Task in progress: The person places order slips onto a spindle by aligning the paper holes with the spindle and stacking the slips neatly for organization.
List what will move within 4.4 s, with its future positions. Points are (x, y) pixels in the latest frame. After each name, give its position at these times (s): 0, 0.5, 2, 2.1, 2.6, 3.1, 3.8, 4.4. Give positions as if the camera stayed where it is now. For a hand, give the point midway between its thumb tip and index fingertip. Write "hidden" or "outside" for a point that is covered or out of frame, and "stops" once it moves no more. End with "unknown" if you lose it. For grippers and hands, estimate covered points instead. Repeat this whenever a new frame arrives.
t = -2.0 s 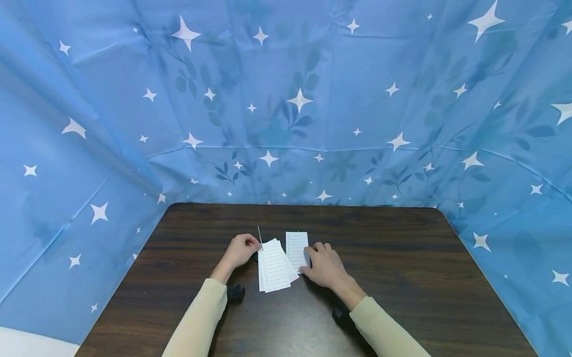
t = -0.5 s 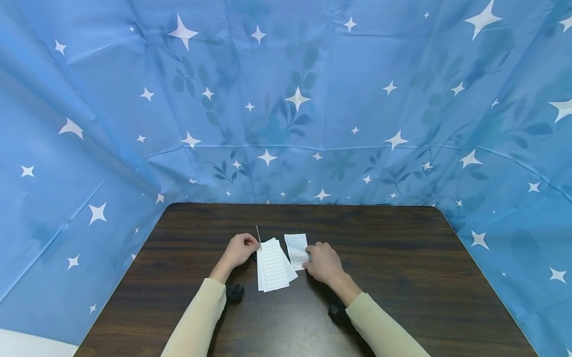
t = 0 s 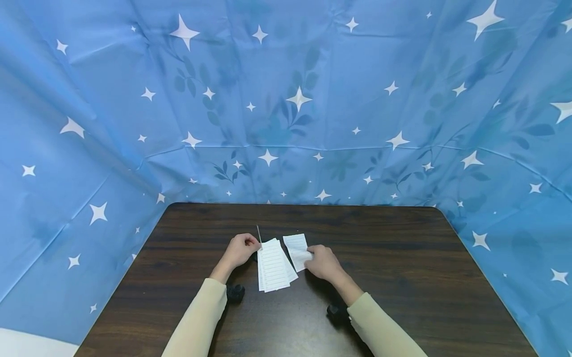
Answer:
white lined order slip: (298, 252) (299, 251) (303, 247) (302, 247) (302, 244) (300, 242) (296, 239) (293, 236)
left hand: (263, 246) (263, 246) (262, 247) (262, 247) (263, 246) (262, 245) (260, 242) (261, 232)
right hand: (312, 257) (314, 253) (313, 249) (313, 249) (312, 245) (311, 243) (307, 242) (303, 239)

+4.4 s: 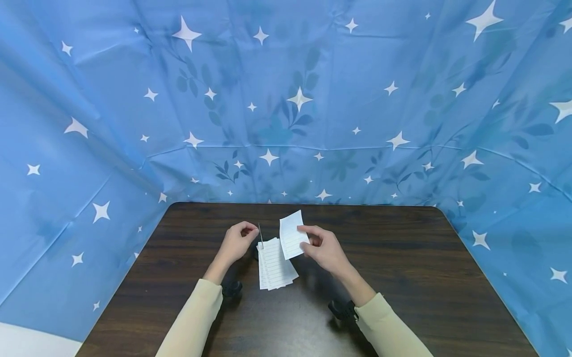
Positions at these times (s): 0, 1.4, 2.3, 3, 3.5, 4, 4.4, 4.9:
white lined order slip: (293, 235) (281, 232) (275, 232) (273, 236) (273, 238) (273, 239) (274, 243) (274, 247)
left hand: (261, 231) (261, 216) (260, 216) (259, 219) (260, 220) (259, 221) (260, 226) (260, 230)
right hand: (304, 238) (294, 236) (288, 237) (288, 244) (287, 245) (286, 247) (287, 249) (287, 254)

